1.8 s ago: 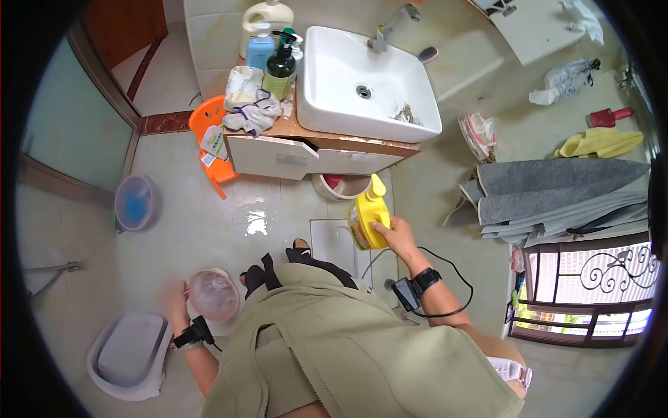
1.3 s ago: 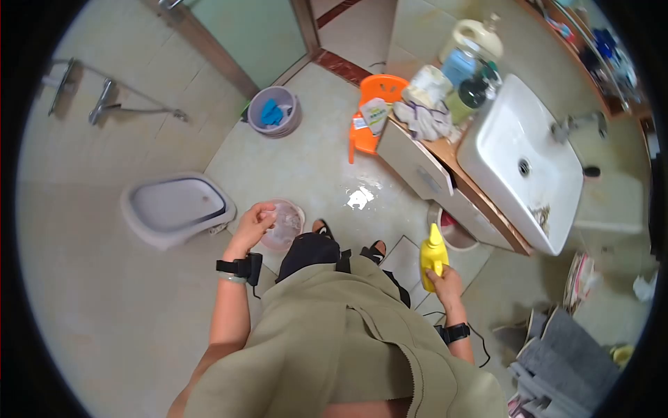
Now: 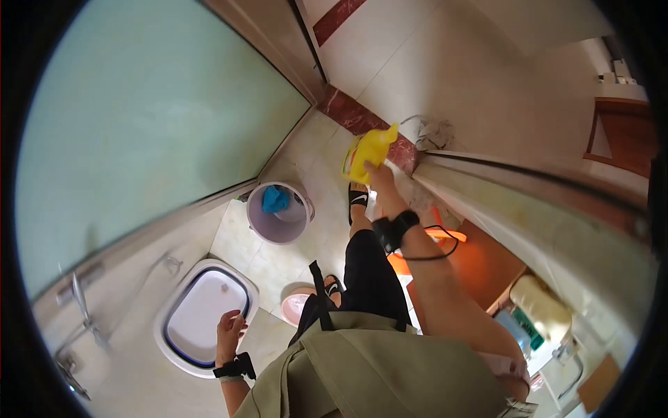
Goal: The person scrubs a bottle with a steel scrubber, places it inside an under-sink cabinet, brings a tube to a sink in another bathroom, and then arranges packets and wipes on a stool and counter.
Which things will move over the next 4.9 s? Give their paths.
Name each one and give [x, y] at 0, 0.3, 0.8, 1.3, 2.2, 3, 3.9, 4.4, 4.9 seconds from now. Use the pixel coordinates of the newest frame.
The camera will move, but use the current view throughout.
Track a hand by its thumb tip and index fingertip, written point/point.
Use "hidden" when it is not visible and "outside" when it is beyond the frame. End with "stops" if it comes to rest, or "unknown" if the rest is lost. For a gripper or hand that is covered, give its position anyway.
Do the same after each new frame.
yellow detergent bottle: [368, 154] [407, 102] [408, 94] stops
white toothpaste tube: [390, 237] [390, 237] [390, 237] [390, 237] [390, 237] [390, 237] [389, 235] [365, 248] [363, 334]
left hand: [242, 316]/[241, 313] [240, 287]/[237, 282] [265, 258]/[262, 254] [237, 301]/[235, 295] [244, 324]/[241, 313] [342, 264]/[342, 257] [389, 236]/[385, 232] [351, 254]/[348, 251] [342, 334]/[340, 329]
right hand: [364, 162]/[366, 166] [397, 112]/[402, 108] [414, 103]/[419, 97] [362, 234]/[363, 227] [389, 353]/[390, 352] [354, 365]/[350, 368] [348, 354]/[345, 356] [356, 340]/[353, 343] [389, 353]/[399, 338]

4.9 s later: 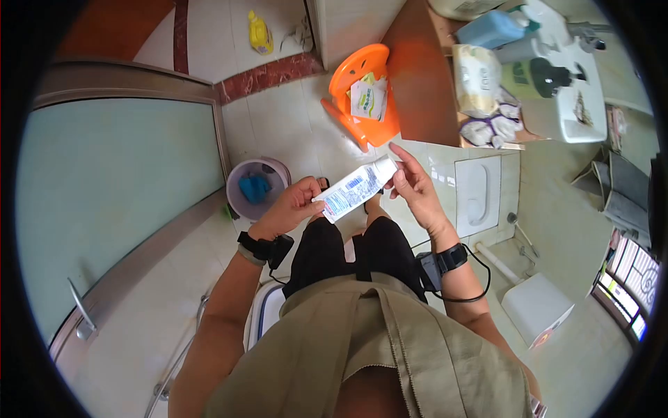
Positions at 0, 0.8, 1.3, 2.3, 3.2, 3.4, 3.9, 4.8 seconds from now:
white toothpaste tube: [355, 189] [190, 268] [151, 56] hidden hidden hidden hidden hidden
left hand: [325, 204]/[318, 200] [228, 271]/[220, 241] [166, 80]/[172, 69] unknown
right hand: [393, 175]/[389, 153] [231, 269]/[209, 235] [195, 48]/[169, 35] unknown

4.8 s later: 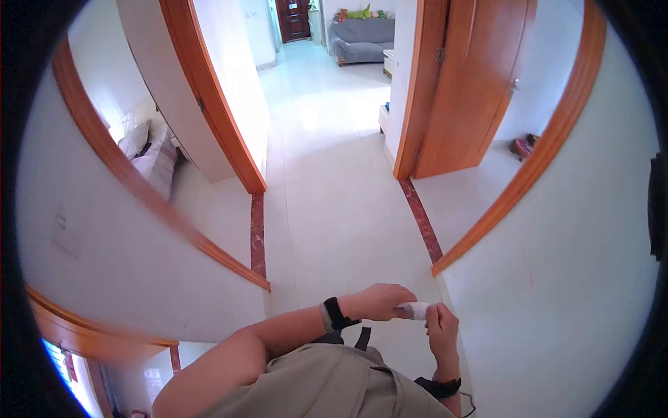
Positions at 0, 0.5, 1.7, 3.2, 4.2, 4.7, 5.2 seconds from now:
white toothpaste tube: [412, 310] [409, 177] [498, 87] [629, 144] hidden hidden hidden
left hand: [408, 316]/[412, 304] [403, 179]/[406, 173] [496, 88]/[499, 88] [627, 144]/[629, 146] unknown
right hand: [424, 318]/[428, 306] [414, 185]/[418, 174] [499, 87]/[503, 89] [628, 142]/[632, 148] unknown

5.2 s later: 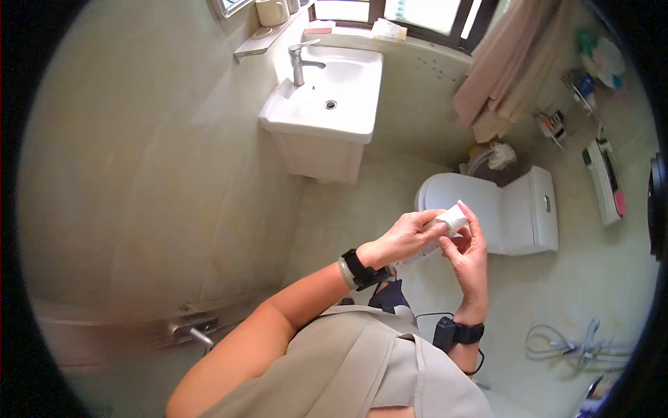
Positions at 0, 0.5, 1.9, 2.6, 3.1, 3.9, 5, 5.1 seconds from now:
white toothpaste tube: [438, 232] [451, 48] outside hidden hidden hidden hidden hidden
left hand: [445, 226]/[451, 217] [426, 48]/[421, 51] [386, 32]/[376, 34] [370, 48]/[361, 50] [359, 65]/[350, 67] [373, 58]/[362, 62] [515, 219]/[506, 233] [526, 238]/[517, 253]
right hand: [442, 239]/[460, 204] [454, 45]/[445, 29] outside outside outside [354, 24]/[349, 25] [445, 72]/[437, 73] [456, 100]/[449, 100]

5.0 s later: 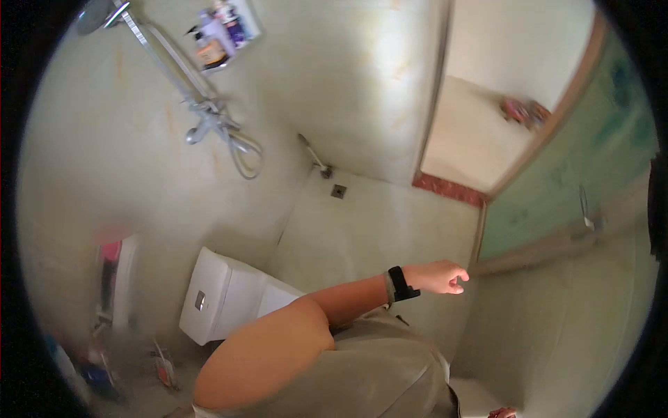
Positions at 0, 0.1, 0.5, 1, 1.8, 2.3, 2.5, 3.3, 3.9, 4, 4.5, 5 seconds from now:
left hand: [461, 292]/[464, 280] [447, 270]/[451, 257] [380, 210]/[376, 204] [437, 117]/[429, 120] [461, 81]/[453, 84] [483, 66]/[475, 70] [494, 61]/[491, 66] [505, 56]/[506, 61] [476, 30]/[473, 35] [469, 29]/[465, 33] outside outside
right hand: [521, 415]/[519, 416] [533, 384]/[528, 387] [511, 195]/[510, 204] [514, 90]/[513, 94] [492, 41]/[492, 42] [491, 13]/[490, 14] [485, 7]/[483, 7] outside/[470, 1] [452, 3]/[452, 5] [449, 4]/[449, 5] outside outside

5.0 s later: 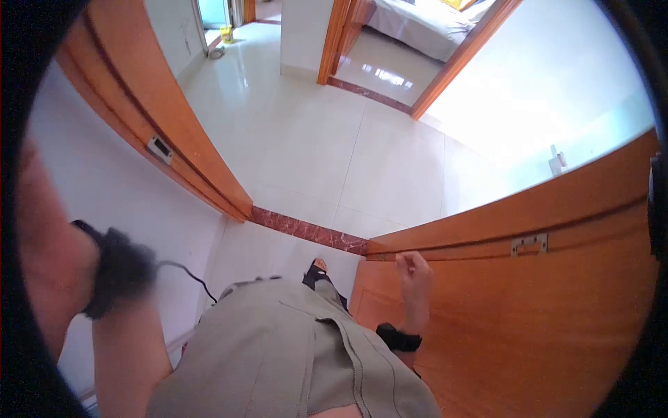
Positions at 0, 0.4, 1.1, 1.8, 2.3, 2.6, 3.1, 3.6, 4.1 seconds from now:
right hand: [400, 258]/[403, 261] [403, 146]/[403, 149] [359, 51]/[361, 52] [302, 6]/[303, 7] outside outside outside outside outside

